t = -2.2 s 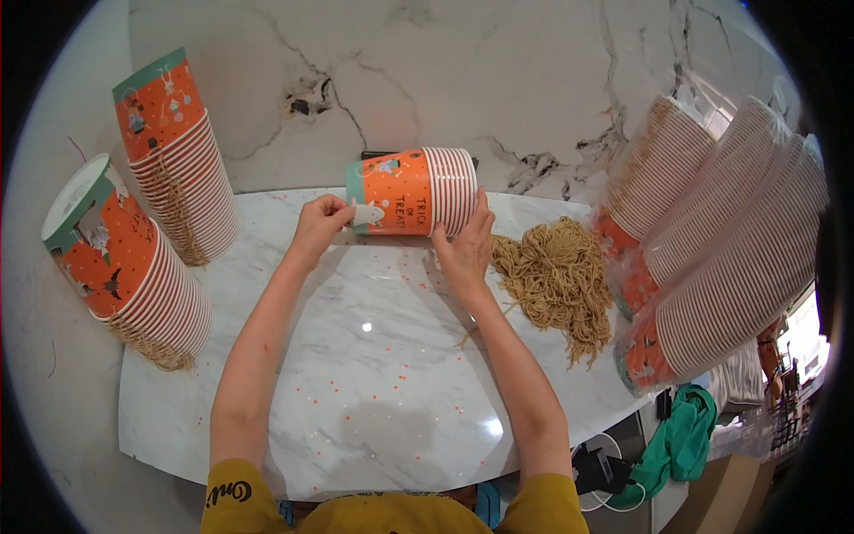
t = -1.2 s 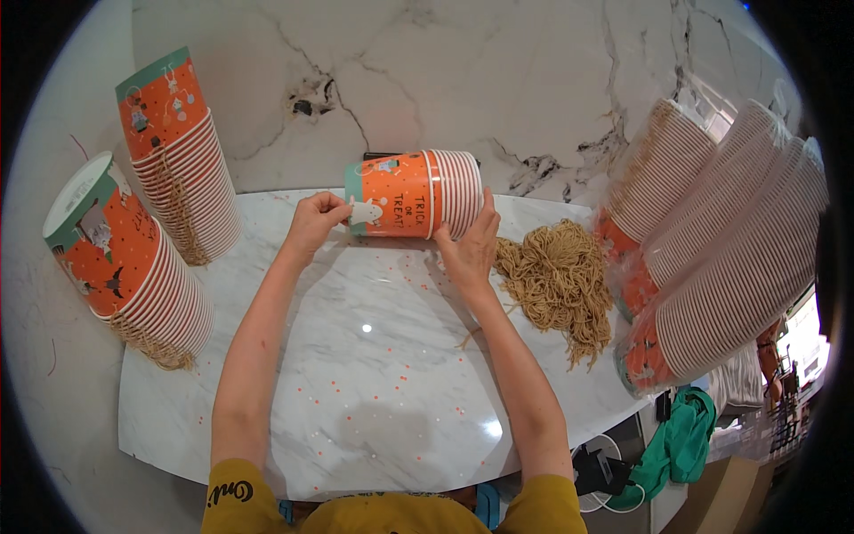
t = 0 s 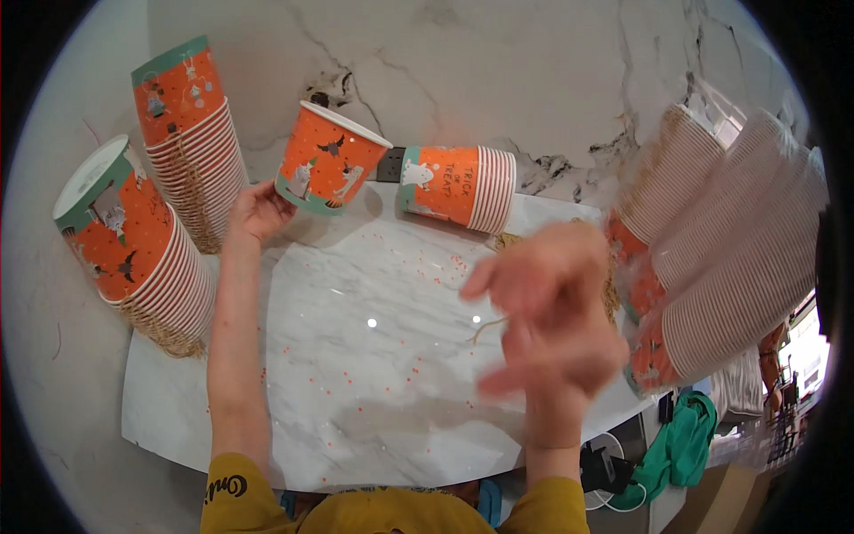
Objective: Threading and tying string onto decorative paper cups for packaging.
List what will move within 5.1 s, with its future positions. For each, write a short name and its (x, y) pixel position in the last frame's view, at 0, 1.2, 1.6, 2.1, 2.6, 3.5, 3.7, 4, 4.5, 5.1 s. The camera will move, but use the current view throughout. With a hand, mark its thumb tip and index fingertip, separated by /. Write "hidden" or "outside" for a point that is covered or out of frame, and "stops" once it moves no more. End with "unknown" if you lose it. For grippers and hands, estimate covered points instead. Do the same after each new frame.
orange Halloween paper cup: (330, 159) (362, 164) (387, 188) (415, 223) (403, 242) (406, 255) (401, 263) (403, 256) (400, 242) (392, 229)
left hand: (273, 180)/(282, 177) (292, 177)/(311, 170) (321, 186)/(336, 185) (387, 195)/(401, 181) (353, 192)/(358, 195) (386, 213)/(394, 199) (394, 230)/(400, 223) (383, 224)/(387, 213) (375, 220)/(379, 205) (375, 220)/(381, 205)
right hand: (491, 343)/(479, 353) (473, 206)/(466, 165) (447, 212)/(448, 203) (439, 213)/(442, 207) (469, 223)/(457, 203) (444, 218)/(442, 193) (445, 221)/(437, 192) (459, 211)/(462, 181) (401, 246)/(448, 179) (387, 252)/(433, 185)

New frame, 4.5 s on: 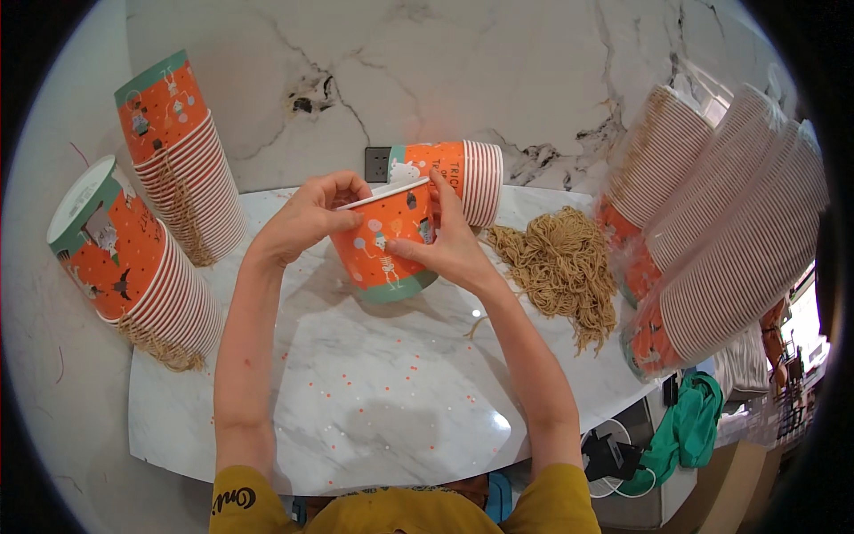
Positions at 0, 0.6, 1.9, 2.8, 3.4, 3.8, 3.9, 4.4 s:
orange Halloween paper cup: (387, 242) (377, 230) (368, 219) (374, 232) stops
piece of tan twine: (478, 322) (478, 322) (478, 322) (485, 316) (464, 295) (460, 285) (465, 285) (454, 286)
left hand: (360, 222)/(363, 206) (360, 221)/(366, 206) (357, 219)/(365, 204) (381, 234)/(376, 227) (406, 240)/(402, 241) (440, 278)/(445, 261) (443, 282)/(447, 264) (449, 285)/(445, 282)
right hand: (388, 246)/(432, 175) (374, 253)/(417, 182) (392, 243)/(384, 229) (496, 306)/(494, 300) (465, 290)/(468, 287) (465, 286)/(464, 288) (466, 286)/(466, 288) (459, 290)/(462, 287)

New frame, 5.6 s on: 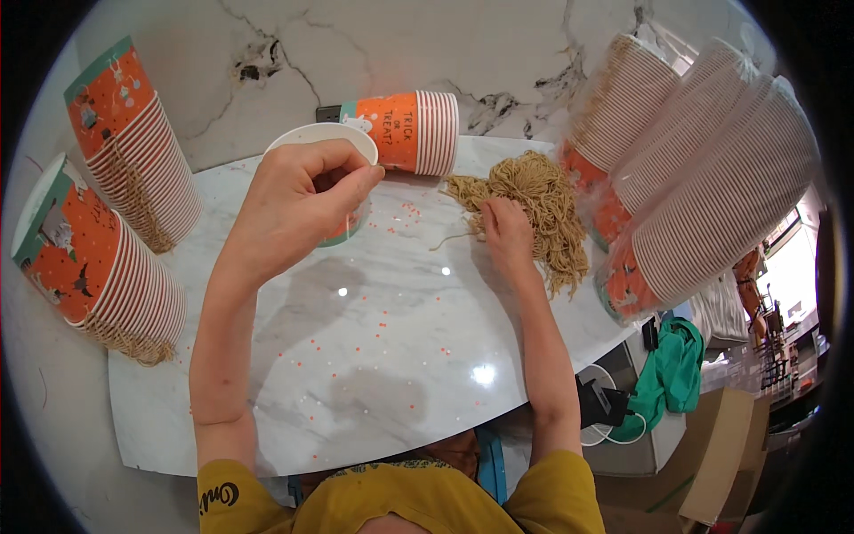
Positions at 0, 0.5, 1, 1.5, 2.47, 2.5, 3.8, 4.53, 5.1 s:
piece of tan twine: (456, 236) (456, 235) (445, 231) (426, 242) (358, 269) (354, 273) (371, 276) (388, 275) (367, 263)
left hand: (371, 176)/(363, 191) (375, 177)/(364, 196) (414, 214)/(411, 213) (430, 237)/(425, 238) (356, 202)/(352, 210) (361, 210)/(356, 217) (370, 225)/(359, 229) (319, 177)/(315, 171) (319, 199)/(332, 186)
right hand: (482, 211)/(486, 211) (469, 220)/(475, 216) (470, 212)/(464, 217) (438, 231)/(437, 229) (509, 213)/(507, 201) (505, 210)/(502, 198) (387, 248)/(388, 223) (368, 210)/(377, 212) (352, 208)/(355, 210)

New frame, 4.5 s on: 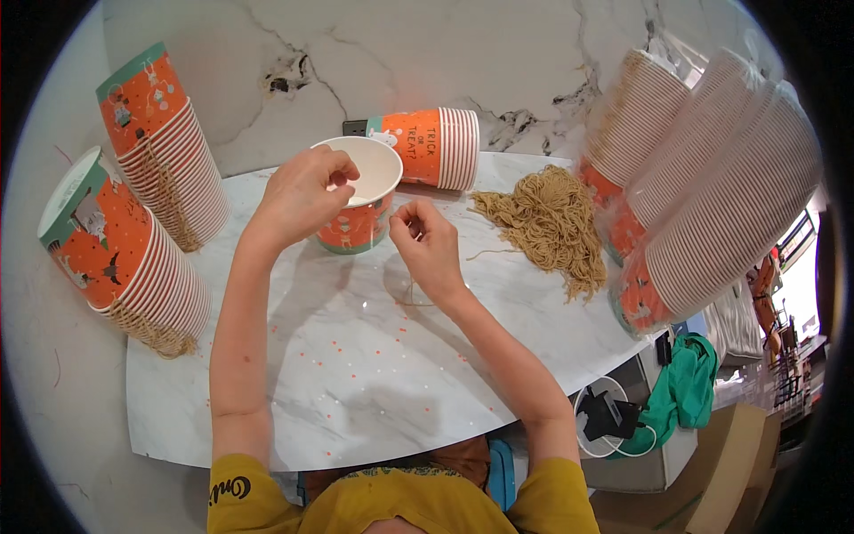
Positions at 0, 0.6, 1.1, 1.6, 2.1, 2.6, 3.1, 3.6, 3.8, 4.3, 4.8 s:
orange Halloween paper cup: (356, 195) (342, 189) (343, 189) (320, 205) (310, 207) (319, 202) (351, 189) (346, 191) stops
piece of tan twine: (410, 283) (389, 271) (385, 273) (380, 274) (379, 262) (356, 246) (359, 242) (352, 242) (346, 235) (349, 229) (349, 241)
left hand: (347, 187)/(343, 182) (346, 208)/(358, 197) (352, 208)/(361, 198) (349, 213)/(354, 215) (342, 190)/(337, 195) (326, 213)/(322, 213) (329, 222)/(327, 223) (333, 243)/(329, 238) (334, 229)/(330, 231) (339, 221)/(339, 222) (327, 213)/(327, 213)
right hand: (392, 221)/(400, 223) (377, 218)/(380, 220) (372, 213)/(377, 217) (363, 221)/(366, 226) (366, 220)/(358, 226) (343, 238)/(344, 245) (350, 217)/(343, 222) (349, 224)/(343, 227) (346, 233)/(344, 238) (348, 230)/(346, 239) (352, 234)/(352, 235)

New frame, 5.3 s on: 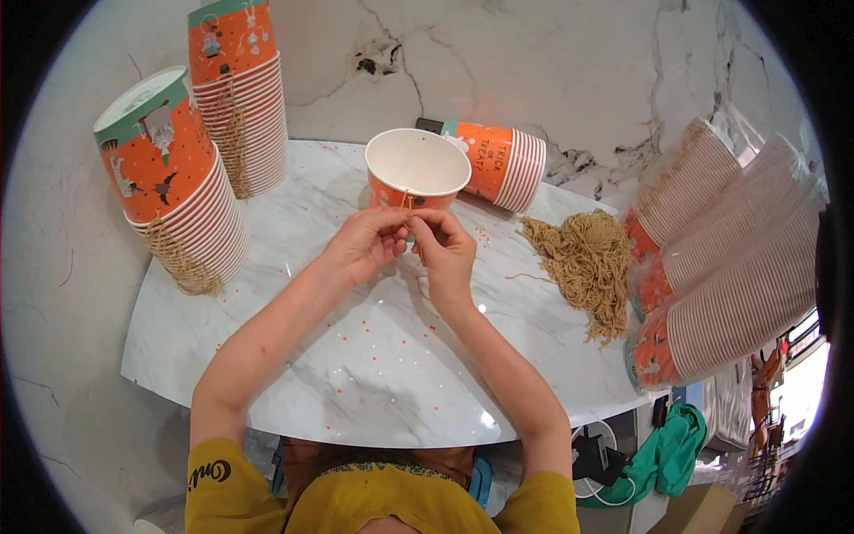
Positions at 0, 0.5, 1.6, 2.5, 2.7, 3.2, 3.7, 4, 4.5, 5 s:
left hand: (403, 211)/(407, 211) (392, 203)/(395, 205) (397, 209)/(397, 201) (398, 203)/(399, 196) (398, 205)/(398, 196) (398, 204)/(398, 205) (387, 197)/(388, 198) (388, 198)/(389, 200) (397, 211)/(396, 204) (393, 203)/(390, 201)
right hand: (414, 219)/(413, 213) (400, 207)/(402, 204) (413, 194)/(416, 193) (412, 201)/(413, 194) (408, 199)/(410, 193) (407, 202)/(409, 191) (404, 206)/(403, 200) (404, 205)/(404, 202) (410, 203)/(411, 196) (411, 205)/(410, 199)

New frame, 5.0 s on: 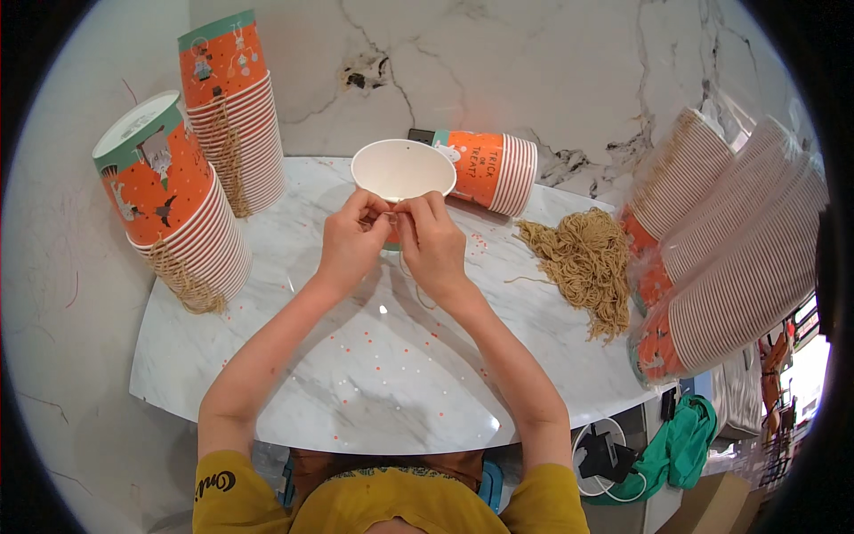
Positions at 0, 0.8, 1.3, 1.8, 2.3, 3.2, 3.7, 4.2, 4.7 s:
left hand: (388, 216)/(385, 213) (394, 219)/(397, 221) (395, 223)/(401, 225) (397, 226)/(400, 225) (395, 213)/(400, 217) (383, 207)/(385, 216) (390, 210)/(391, 217) (386, 208)/(387, 218) (403, 226)/(409, 229)
right hand: (405, 216)/(404, 211) (414, 225)/(417, 219) (406, 233)/(411, 225) (414, 228)/(413, 229) (405, 233)/(400, 238) (407, 228)/(404, 231) (393, 240)/(402, 229) (400, 238)/(401, 238) (410, 240)/(411, 236)

